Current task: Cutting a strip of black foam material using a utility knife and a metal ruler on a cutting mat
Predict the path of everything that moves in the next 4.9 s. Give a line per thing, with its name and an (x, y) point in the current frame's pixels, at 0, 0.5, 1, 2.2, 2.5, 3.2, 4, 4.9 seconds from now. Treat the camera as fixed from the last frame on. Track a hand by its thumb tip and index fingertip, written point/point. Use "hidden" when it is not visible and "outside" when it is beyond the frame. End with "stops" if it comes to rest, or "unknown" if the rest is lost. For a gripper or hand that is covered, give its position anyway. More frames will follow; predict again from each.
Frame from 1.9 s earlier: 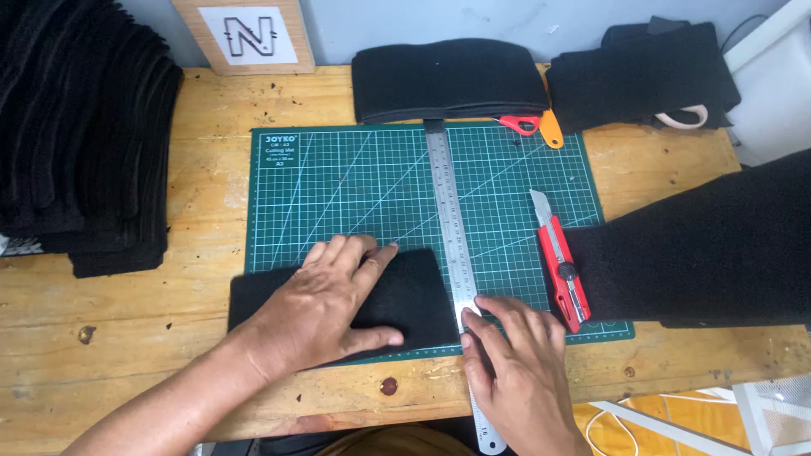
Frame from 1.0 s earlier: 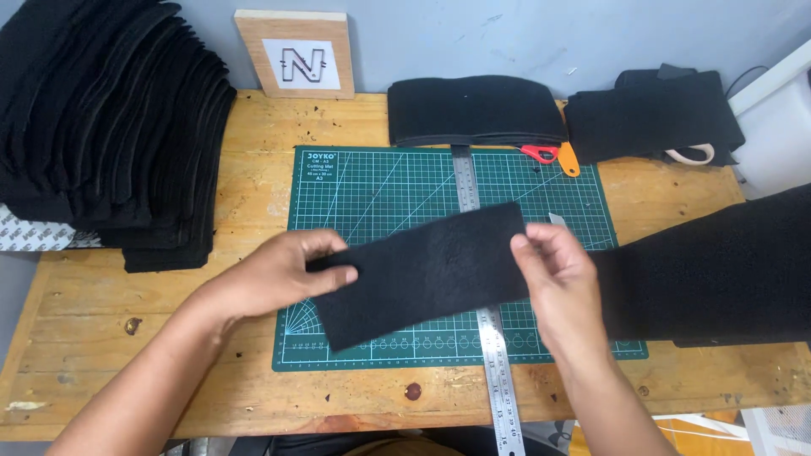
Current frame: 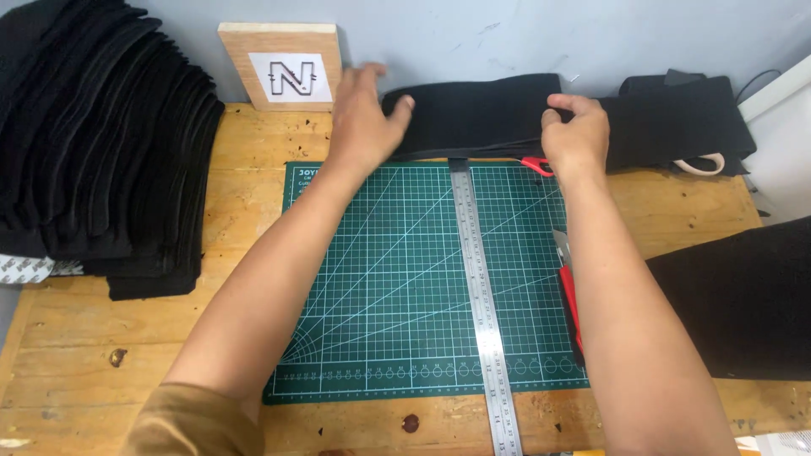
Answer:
metal ruler: (480, 298) (480, 298) (480, 298) (480, 298) (482, 313) (501, 316) (508, 317) (480, 305)
red utility knife: (569, 294) (569, 294) hidden (573, 293) (572, 296) (552, 316) (534, 316) (507, 334)
long black foam strip: (741, 301) (741, 301) (741, 301) (741, 301) (756, 306) (716, 325) (718, 322) (599, 336)
left hand: (408, 97)/(386, 73) (436, 148)/(424, 115) (424, 212)/(423, 182) outside/(522, 449) outside/(515, 433) outside/(510, 379) (513, 433)/(515, 367) (477, 419)/(486, 373)
right hand: (551, 113)/(547, 100) (531, 118)/(531, 112) (513, 205)/(524, 175) (559, 349)/(590, 310) (567, 346)/(590, 312) (550, 357)/(586, 314) (548, 379)/(544, 329) (480, 420)/(508, 345)

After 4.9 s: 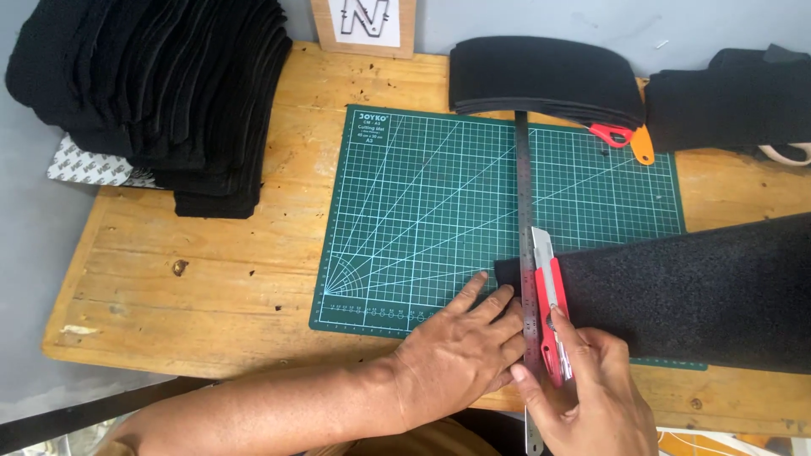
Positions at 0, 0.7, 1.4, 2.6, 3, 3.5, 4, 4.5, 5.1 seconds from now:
metal ruler: (527, 272) (512, 276) (482, 268) (484, 262) (530, 258) (507, 271) stops
red utility knife: (551, 304) (517, 310) (478, 322) (502, 321) (555, 316) (478, 308) stops
long black foam strip: (678, 298) (647, 304) (629, 304) (614, 298) (704, 299) (757, 303) (765, 307) (699, 300) (673, 293)
left hand: (519, 375)/(532, 334) (506, 379)/(521, 329) (491, 400)/(499, 337) (432, 377)/(429, 328) (427, 363)/(445, 312) (455, 376)/(468, 327) (439, 354)/(451, 323) (420, 348)/(433, 324) (403, 351)/(414, 315)
right hand: (518, 379)/(555, 312) (510, 374)/(561, 312) (489, 389)/(546, 327) (527, 387)/(549, 330) (512, 383)/(546, 327) (612, 387)/(605, 373) (769, 372)/(730, 321) (801, 363)/(751, 321) outside/(769, 331)

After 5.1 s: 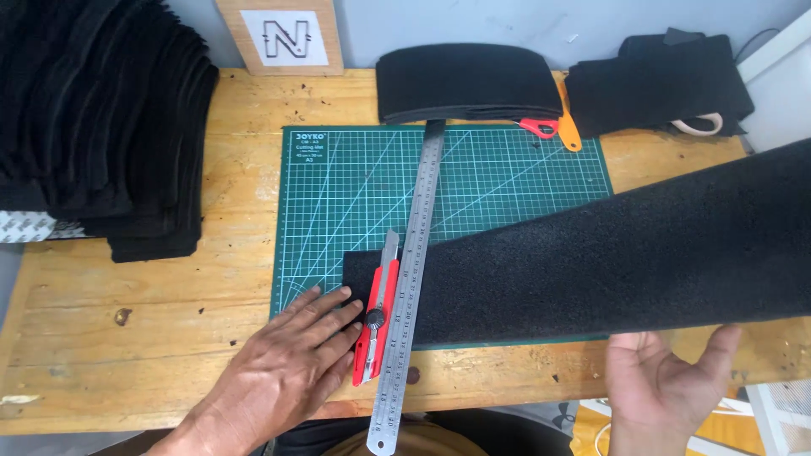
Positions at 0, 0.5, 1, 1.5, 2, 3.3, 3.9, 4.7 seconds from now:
long black foam strip: (589, 269) (605, 269) (583, 271) (549, 277) (532, 277) (510, 282) (463, 293) (455, 290)
left hand: (357, 363)/(365, 326) (361, 364)/(363, 328) (348, 359)/(346, 324) (335, 360)/(328, 325) (309, 357)/(308, 325) (319, 348)/(310, 310) (261, 351)/(284, 328) (258, 347)/(281, 326)
right hand: (738, 322)/(690, 289) (760, 317)/(701, 271) (777, 304)/(725, 266) (726, 300)/(701, 239) (729, 304)/(704, 263) (486, 379)/(479, 345) (549, 337)/(521, 303) (558, 326)/(539, 297)

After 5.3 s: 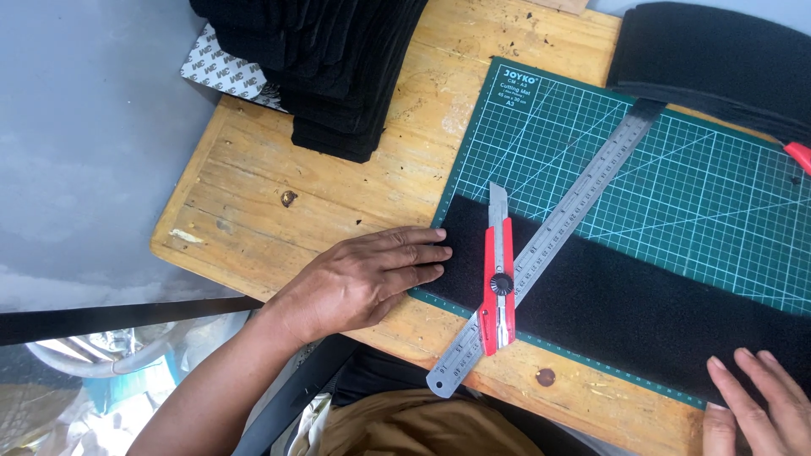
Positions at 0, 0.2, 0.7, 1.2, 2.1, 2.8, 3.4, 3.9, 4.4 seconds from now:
long black foam strip: (636, 314) (639, 316) (704, 332) (722, 337) (724, 337) (714, 334) (682, 326) (630, 316) (629, 313)
left hand: (415, 286)/(443, 275) (418, 286)/(444, 274) (455, 294)/(459, 274) (455, 294)/(460, 274) (454, 289)/(471, 261) (449, 287)/(470, 258) (449, 280)/(461, 265) (430, 273)/(452, 264) (444, 291)/(451, 263)
right hand: (724, 398)/(717, 360) (724, 397)/(714, 363) (725, 402)/(718, 368) (730, 398)/(725, 362) (730, 397)/(726, 356) (708, 386)/(724, 353) stops

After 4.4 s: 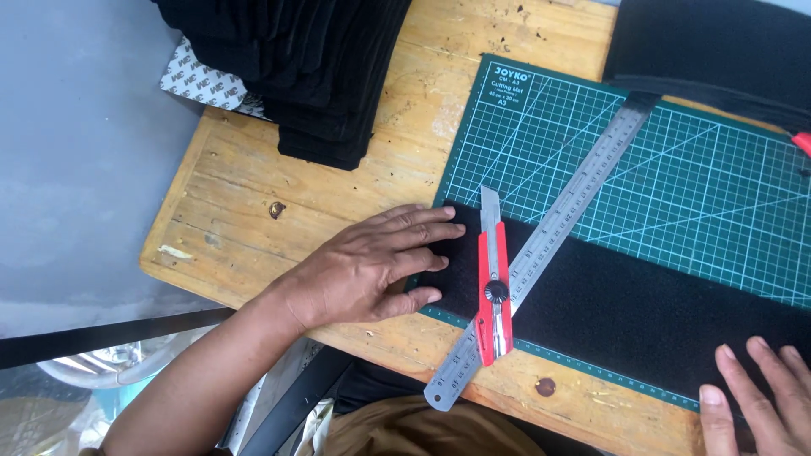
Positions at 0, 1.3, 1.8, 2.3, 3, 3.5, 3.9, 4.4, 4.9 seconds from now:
long black foam strip: (634, 317) (638, 320) (680, 330) (699, 336) (700, 337) (701, 337) (698, 337) (649, 323) (631, 316)
left hand: (439, 300)/(446, 270) (439, 298)/(448, 268) (442, 298)/(451, 270) (441, 301)/(451, 270) (445, 297)/(452, 268) (445, 296)/(450, 267) (449, 299)/(457, 267) (425, 293)/(448, 264) (415, 276)/(443, 268)

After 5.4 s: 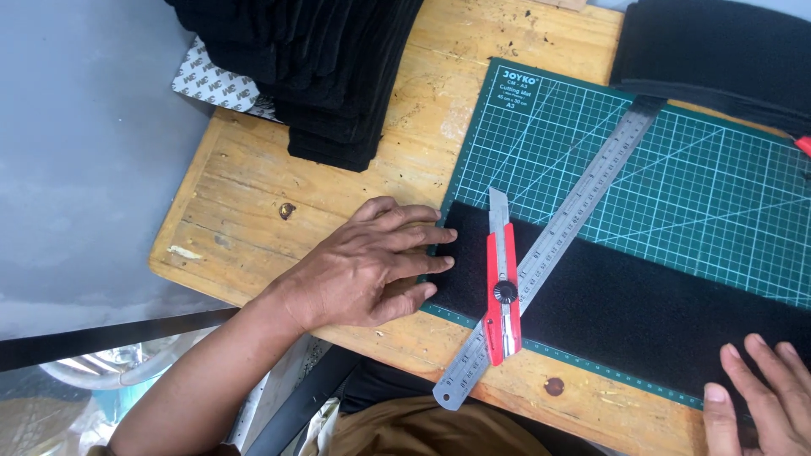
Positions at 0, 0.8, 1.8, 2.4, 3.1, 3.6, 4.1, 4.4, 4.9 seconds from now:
metal ruler: (554, 243) (554, 243) (554, 243) (554, 243) (554, 243) (555, 253) (603, 274) (622, 277) (612, 271)
red utility knife: (503, 280) (503, 280) (503, 280) (503, 280) (503, 280) (503, 280) (503, 280) (503, 280) (549, 270)
long black foam strip: (636, 317) (671, 334) (668, 333) (668, 333) (682, 327) stops
left hand: (434, 293)/(451, 267) (439, 304)/(455, 267) (437, 304)/(455, 269) (440, 304)/(455, 268) (463, 366)/(467, 287) (448, 402)/(480, 382) outside/(558, 421) outside/(583, 412) (548, 325)/(607, 308)
right hand: (718, 386)/(730, 350) (716, 388)/(726, 351) (721, 394)/(723, 344) (719, 399)/(710, 336) (704, 401)/(681, 328) (708, 402)/(686, 332) stops

